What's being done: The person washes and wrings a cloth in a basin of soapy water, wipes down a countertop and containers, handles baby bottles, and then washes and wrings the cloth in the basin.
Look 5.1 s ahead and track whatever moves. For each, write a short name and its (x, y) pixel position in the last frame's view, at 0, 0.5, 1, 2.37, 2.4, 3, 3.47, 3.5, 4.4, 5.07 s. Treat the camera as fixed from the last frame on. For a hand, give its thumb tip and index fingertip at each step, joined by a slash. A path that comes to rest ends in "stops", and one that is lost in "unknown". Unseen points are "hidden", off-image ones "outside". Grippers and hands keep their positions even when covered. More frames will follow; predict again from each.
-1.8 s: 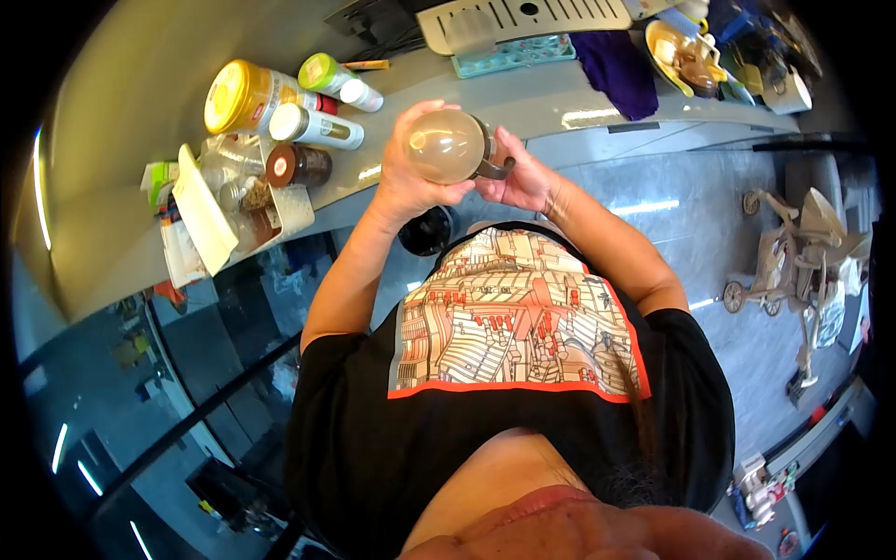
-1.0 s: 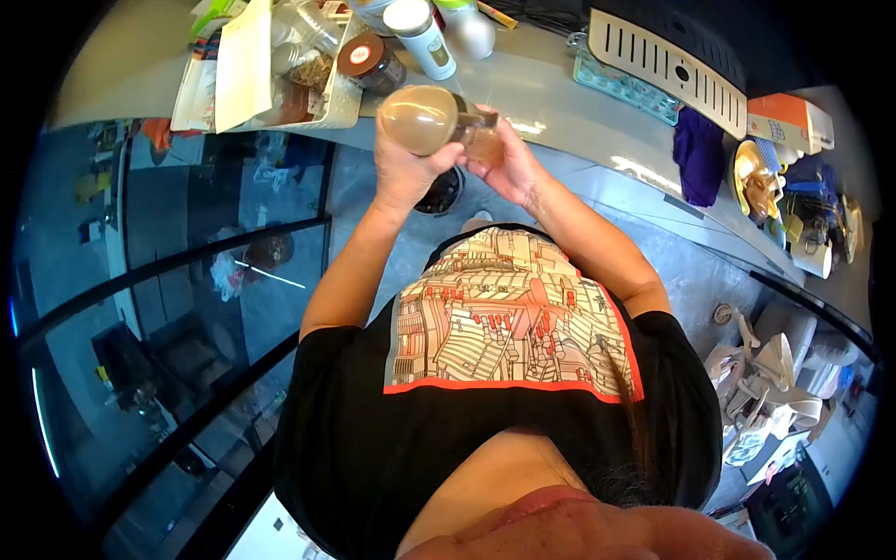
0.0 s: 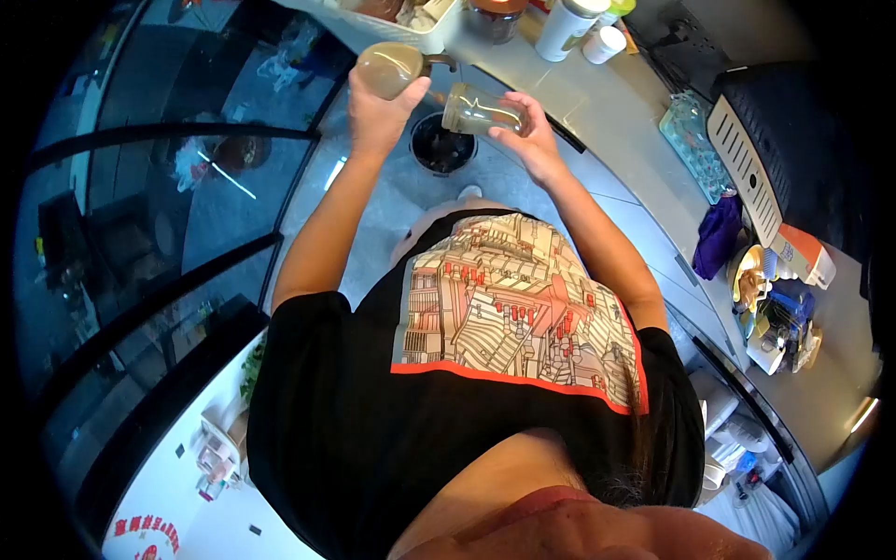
purple cloth: (718, 235) (718, 235) (718, 235) (718, 235) (718, 235) (718, 235) (658, 159) (656, 155) (659, 190) (684, 257)
clear baby bottle body: (484, 112) (472, 129) (578, 182) (742, 220) (744, 219) (736, 226) stops
domed bottle top with brown handles: (396, 70) (432, 111) (493, 131) (709, 176) (710, 176) (713, 186) stops
left hand: (421, 81)/(381, 61) (454, 126)/(411, 98) (522, 166)/(505, 106) (723, 193)/(728, 155) (722, 192)/(727, 156) (700, 207)/(719, 194) (531, 156)/(536, 156) (526, 152)/(532, 152) (487, 138)/(494, 139) (657, 183)/(658, 174)
right hand: (490, 130)/(503, 94) (480, 143)/(480, 113) (585, 200)/(607, 177) (746, 217)/(766, 221) (746, 217)/(768, 221) (755, 240)/(771, 250) (648, 160)/(665, 153) (649, 152)/(667, 148) (636, 187)/(651, 181) (679, 236)/(693, 237)

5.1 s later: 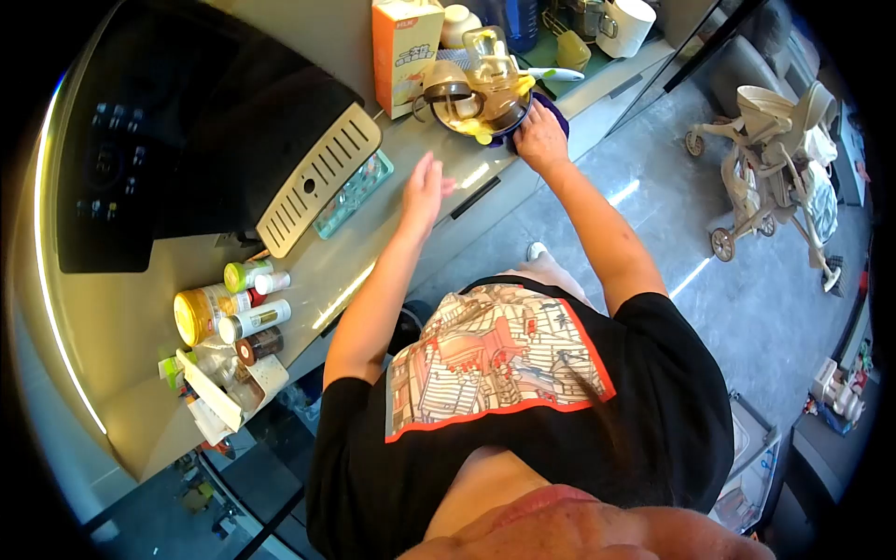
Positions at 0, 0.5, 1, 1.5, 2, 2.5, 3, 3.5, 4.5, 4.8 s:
purple cloth: (546, 120) (552, 114) (525, 82) (545, 119) (541, 123) (629, 76) (656, 54) (616, 89) (499, 188) (464, 285)
clear baby bottle body: (489, 59) (478, 63) (469, 66) (471, 71) (471, 71) (484, 71) stops
domed bottle top with brown handles: (445, 87) (431, 98) (426, 105) (427, 104) (429, 105) (435, 101) stops
blue-rimmed bowl of baby feeding items: (483, 106) (470, 115) (466, 117) (467, 121) (464, 123) (473, 119) stops
left hand: (436, 167)/(433, 158) (438, 137)/(434, 142) (429, 143)/(428, 148) (435, 144)/(432, 148) (436, 142)/(432, 150) (417, 149)/(424, 156) (425, 175)/(432, 180) (438, 183)/(444, 188) (399, 242)/(405, 247) (457, 254)/(459, 254)
right hand: (517, 129)/(519, 109) (517, 116)/(513, 96) (496, 91)/(490, 71) (527, 126)/(523, 105) (555, 137)/(550, 121) (639, 70)/(637, 61) (660, 57)/(657, 48) (626, 93)/(625, 88) (490, 199)/(498, 185) (476, 266)/(481, 258)

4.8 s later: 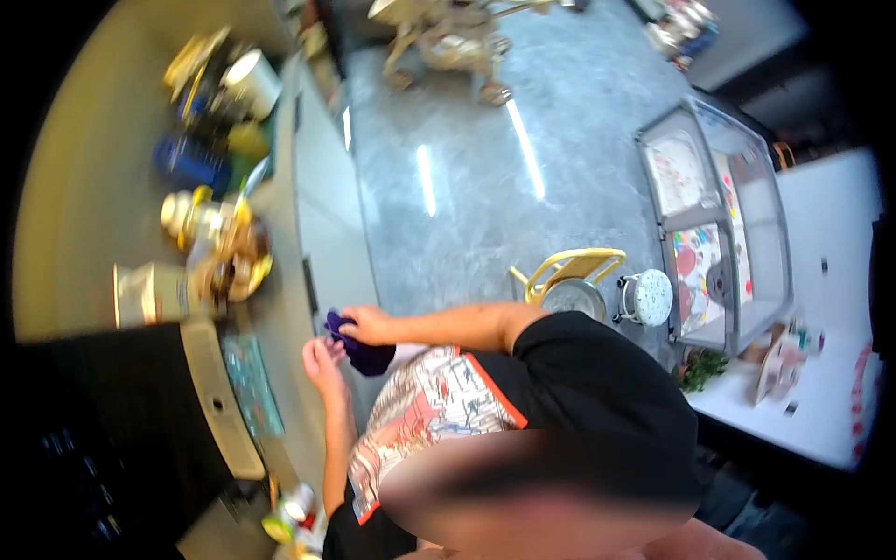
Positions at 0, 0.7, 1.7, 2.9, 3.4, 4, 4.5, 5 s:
purple cloth: (361, 347) (561, 290) (563, 334) (579, 320) (576, 325) (564, 322) (574, 330) (571, 321)
left hand: (321, 337)/(325, 336) (552, 288)/(543, 288) (562, 299)/(561, 292) (561, 325)/(575, 312) (560, 325)/(568, 313) (566, 309)/(556, 323) (582, 312)/(583, 324) (572, 315)/(566, 306)
right hand: (346, 328)/(346, 321) (568, 289)/(559, 285) (566, 372)/(574, 366) (578, 342)/(587, 326) (574, 346)/(583, 339) (566, 314)/(567, 320) (592, 327)/(590, 335) (571, 340)/(576, 342)

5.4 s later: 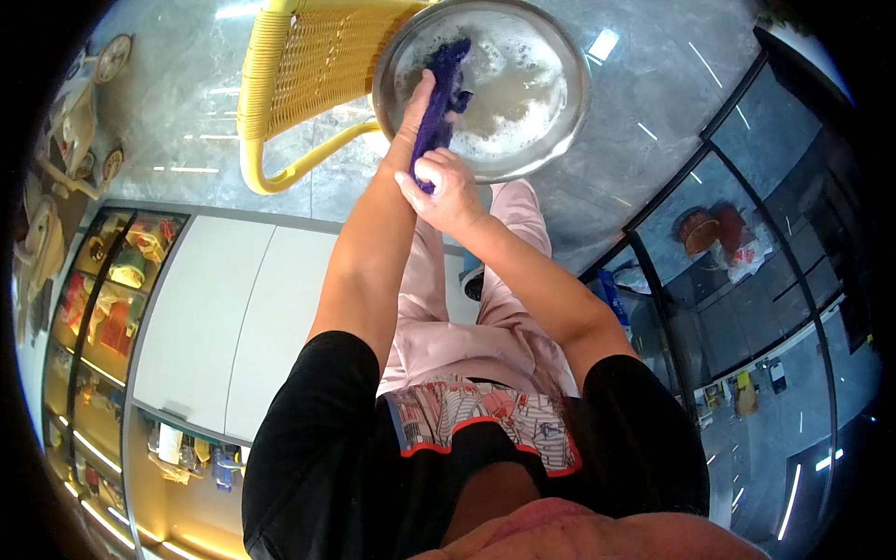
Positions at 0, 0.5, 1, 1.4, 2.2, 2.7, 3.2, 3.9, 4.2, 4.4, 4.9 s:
purple cloth: (440, 109) (476, 98) (466, 90) (432, 123) (472, 82) (456, 88) (445, 118) (450, 76) (447, 112) (455, 113) (464, 134)
left hand: (423, 70)/(457, 80) (442, 80)/(459, 81) (451, 99)/(430, 75) (418, 74)/(447, 87) (452, 88)/(429, 73) (437, 71)/(449, 74) (436, 88)/(458, 97) (455, 94)/(423, 73) (446, 80)/(460, 88) (445, 115)/(455, 104) (431, 103)/(474, 117)
right hand: (401, 175)/(427, 181) (504, 61)/(514, 64) (499, 88)/(495, 78) (420, 183)/(427, 179) (511, 74)/(517, 62) (472, 119)/(470, 110) (439, 112)/(450, 125) (492, 97)/(487, 78) (460, 138)/(454, 126) (477, 129)/(474, 117) (457, 109)/(462, 101)

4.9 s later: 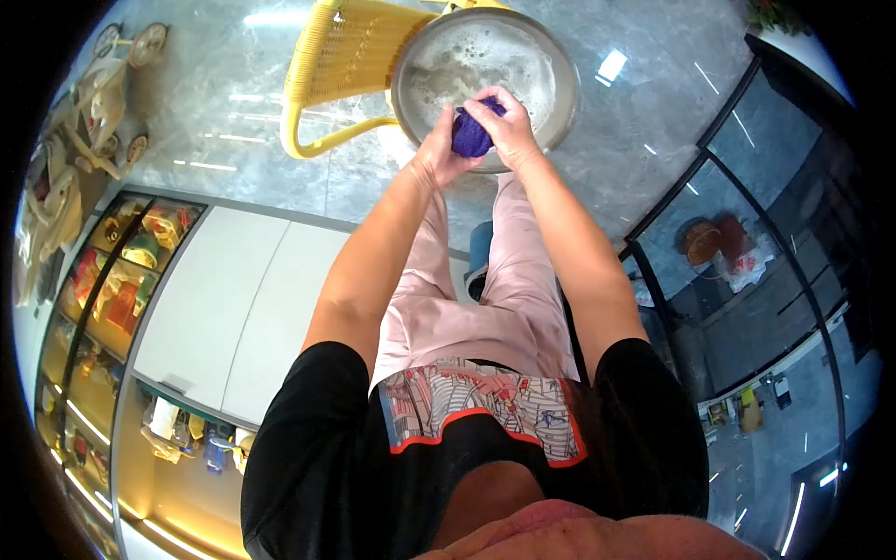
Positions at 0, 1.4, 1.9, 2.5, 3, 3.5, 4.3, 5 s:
purple cloth: (475, 129) (492, 166) (466, 139) (412, 131) (459, 310) (523, 337) (448, 251) (547, 313)
left hand: (447, 101)/(484, 116) (521, 215)/(522, 212) (498, 192)/(507, 190) (341, 138)/(357, 99) (445, 327)/(370, 210) (313, 215)/(367, 190) (302, 215)/(314, 192) (296, 271)/(356, 217)
right hand: (469, 104)/(474, 98) (457, 158)/(458, 167) (455, 120)/(457, 133) (495, 159)/(479, 101) (520, 344)/(487, 273) (726, 490)/(671, 449) (622, 296)/(614, 263) (731, 344)/(715, 319)

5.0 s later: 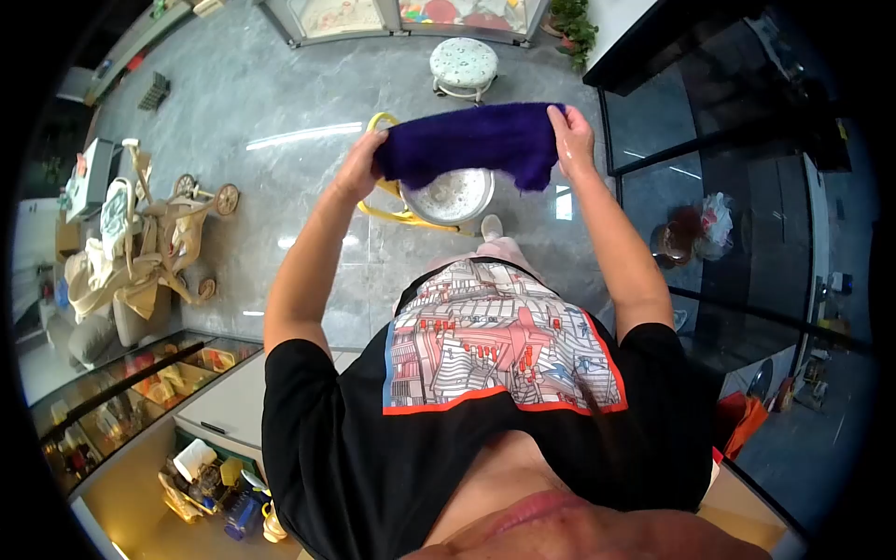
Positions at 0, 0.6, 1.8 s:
purple cloth: (470, 143) (450, 154) (427, 186)
left hand: (386, 134)/(402, 134) (471, 178)/(464, 165) (415, 156)/(426, 142)
right hand: (550, 109)/(546, 116) (478, 146)/(465, 147) (402, 175)/(383, 164)

